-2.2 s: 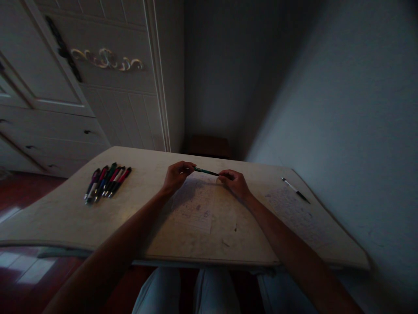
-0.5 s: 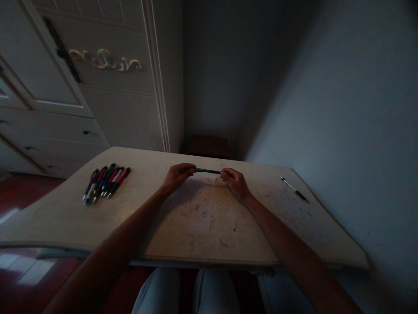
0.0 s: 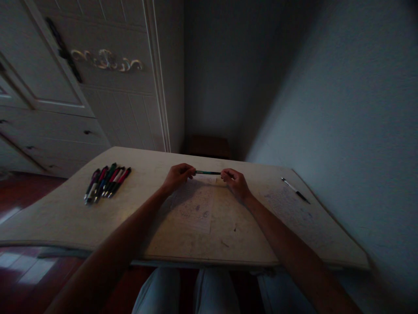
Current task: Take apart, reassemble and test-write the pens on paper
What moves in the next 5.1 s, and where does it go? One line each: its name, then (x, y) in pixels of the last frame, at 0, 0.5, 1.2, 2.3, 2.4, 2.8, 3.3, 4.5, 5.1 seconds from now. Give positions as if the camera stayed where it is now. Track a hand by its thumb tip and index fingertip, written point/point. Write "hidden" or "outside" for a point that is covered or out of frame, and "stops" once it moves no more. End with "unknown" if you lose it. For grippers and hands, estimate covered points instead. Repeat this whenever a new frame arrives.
green pen with black grip: (209, 173) (209, 173) (209, 172) (209, 173) (209, 173) (210, 172) (210, 172) (209, 184) (214, 181)
left hand: (196, 169)/(194, 174) (195, 167)/(194, 177) (198, 173)/(196, 171) (195, 173)/(194, 175) (195, 172)/(194, 174) (197, 169)/(195, 170) (197, 171)/(194, 169) (202, 174)/(199, 171) (198, 170)/(199, 166)
right hand: (222, 174)/(220, 176) (222, 173)/(221, 176) (222, 173)/(221, 176) (222, 170)/(224, 181) (222, 170)/(224, 181) (225, 169)/(226, 180) (222, 170)/(224, 182) (209, 190)/(204, 176) (212, 186)/(214, 163)

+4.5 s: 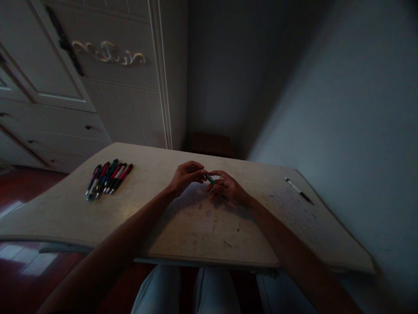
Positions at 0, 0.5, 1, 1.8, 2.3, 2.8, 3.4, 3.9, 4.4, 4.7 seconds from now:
green pen with black grip: (212, 182) (218, 179) (222, 178) (220, 180) (220, 183) (220, 183) (220, 181) (219, 183) (218, 183) (223, 178)
small scribbled paper sheet: (197, 205) (197, 205) (200, 195) (203, 193) (203, 193) (203, 193) (205, 193) stops
left hand: (206, 172)/(202, 169) (202, 168)/(202, 164) (199, 178)/(200, 178) (199, 177)/(200, 176) stops
right hand: (212, 188)/(208, 175) (216, 184)/(218, 161) (220, 178)/(224, 161) (219, 182)/(221, 163) (217, 184)/(220, 164) (216, 185)/(220, 165) (217, 182)/(221, 162) (218, 183)/(218, 164) (217, 184)/(218, 163) (223, 175)/(221, 166)

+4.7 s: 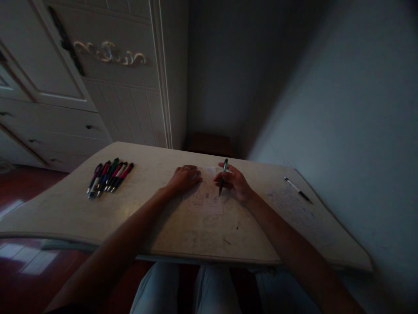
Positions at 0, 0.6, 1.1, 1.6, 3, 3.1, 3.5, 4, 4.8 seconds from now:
right hand: (222, 174)/(221, 165) (225, 169)/(223, 169) (214, 179)/(217, 180) (213, 182)/(214, 182) stops

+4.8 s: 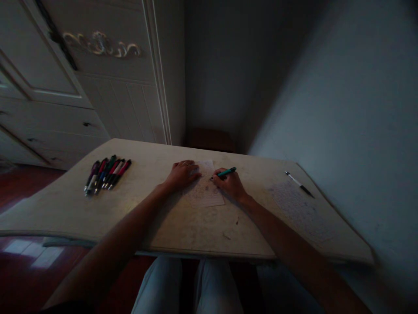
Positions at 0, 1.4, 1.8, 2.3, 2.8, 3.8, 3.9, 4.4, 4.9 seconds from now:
green pen with black grip: (223, 174) (221, 177) (220, 177) (220, 175) (221, 175) (235, 166) (238, 164) (240, 162) (223, 179)
left hand: (199, 174)/(199, 168) (200, 174)/(198, 167) (199, 173)/(199, 167) (199, 173)/(199, 168) (199, 173)/(199, 167) (199, 174)/(199, 168) (199, 173)/(199, 168) (191, 165)/(196, 158) (193, 171)/(198, 168)
right hand: (213, 176)/(213, 178) (210, 180)/(209, 180) (210, 180)/(208, 181) (210, 178)/(209, 180) (210, 178)/(208, 179) (223, 166)/(223, 170) (226, 163)/(226, 168) (229, 161)/(230, 169) (211, 184)/(211, 185)

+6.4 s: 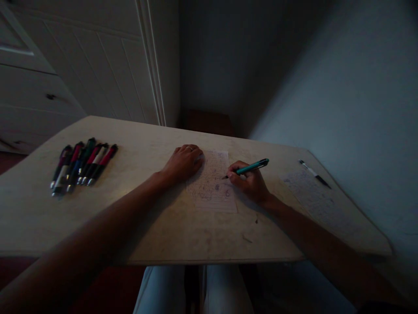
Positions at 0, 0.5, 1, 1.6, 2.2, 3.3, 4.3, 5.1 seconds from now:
green pen with black grip: (246, 169) (249, 164) (233, 170) (233, 172) (235, 169) (236, 169) (233, 171) (264, 151)
right hand: (228, 173)/(229, 176) (230, 165)/(229, 164) (216, 178)/(216, 178) (216, 178)/(216, 179) (219, 174)/(219, 177) (219, 172)/(219, 173) (217, 175)/(217, 178) (248, 148)/(247, 153)

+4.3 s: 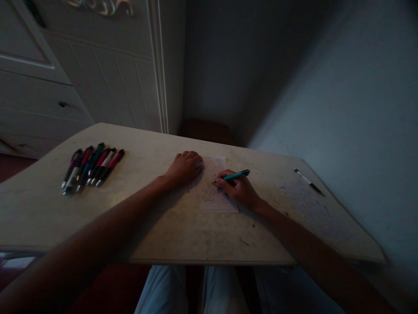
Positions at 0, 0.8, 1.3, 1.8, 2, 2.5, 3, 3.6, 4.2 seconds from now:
green pen with black grip: (231, 177) (260, 159) (244, 159) (246, 159) (239, 165) (257, 160) (246, 170) (250, 167) (250, 166)
small scribbled paper sheet: (213, 183) (213, 183) (213, 183) (213, 183) (213, 183) (216, 174) (216, 169) (223, 155) (223, 158)
left hand: (202, 166)/(202, 162) (202, 166)/(202, 162) (201, 167)/(203, 162) (202, 166)/(203, 162) (203, 165)/(203, 164) (204, 155)/(205, 153) (203, 152)/(203, 149) (199, 151)/(196, 143) (200, 157)/(199, 161)
right hand: (217, 181)/(216, 183) (245, 156)/(245, 160) (246, 160)/(247, 148) (246, 160)/(241, 157) (244, 160)/(240, 153) (246, 154)/(248, 155) (234, 164)/(230, 162) (236, 162)/(236, 162) (237, 161)/(237, 163)

